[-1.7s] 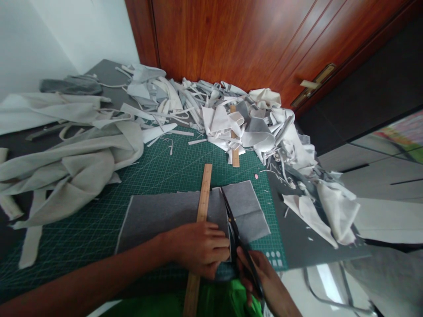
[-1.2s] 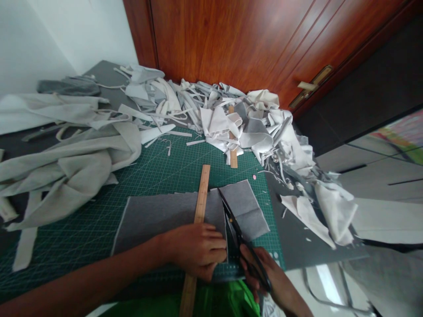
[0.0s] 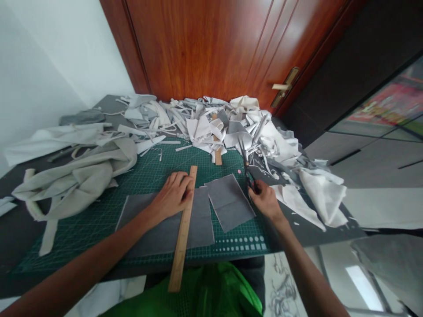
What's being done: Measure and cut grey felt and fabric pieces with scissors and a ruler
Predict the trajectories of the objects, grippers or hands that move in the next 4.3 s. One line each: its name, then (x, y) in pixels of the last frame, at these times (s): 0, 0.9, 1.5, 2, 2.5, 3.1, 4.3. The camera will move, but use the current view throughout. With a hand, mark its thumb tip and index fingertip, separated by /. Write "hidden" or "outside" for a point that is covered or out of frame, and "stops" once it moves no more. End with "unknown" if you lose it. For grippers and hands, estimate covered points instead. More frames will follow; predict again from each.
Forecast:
black-handled tailor's scissors: (247, 167) (249, 160) (247, 160) (247, 160) (247, 160) (247, 162) (222, 166)
wooden ruler: (185, 223) (185, 223) (187, 209) (172, 207) (167, 206) stops
large grey felt piece: (165, 225) (165, 225) (169, 210) (155, 205) (148, 202) stops
left hand: (193, 191)/(195, 185) (186, 180)/(194, 170) (191, 179)/(195, 169) (184, 180)/(188, 170) (209, 182)/(212, 177) (221, 185)/(222, 174) unknown
right hand: (247, 186)/(251, 190) (254, 171)/(261, 169) (243, 169)/(242, 163) (234, 173)/(233, 167) (254, 170)/(257, 165) (256, 171)/(261, 168) (231, 175)/(234, 171)

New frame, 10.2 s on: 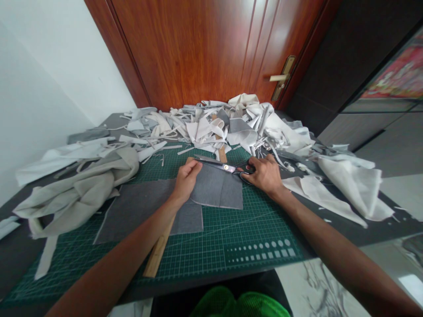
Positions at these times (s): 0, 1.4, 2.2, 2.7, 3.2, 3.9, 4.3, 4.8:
left hand: (202, 163)/(201, 172) (201, 162)/(204, 168) (204, 166)/(208, 166) (204, 167)/(208, 166) (204, 166)/(207, 168) (195, 159)/(197, 163) (201, 162)/(202, 165) (207, 164)/(207, 168)

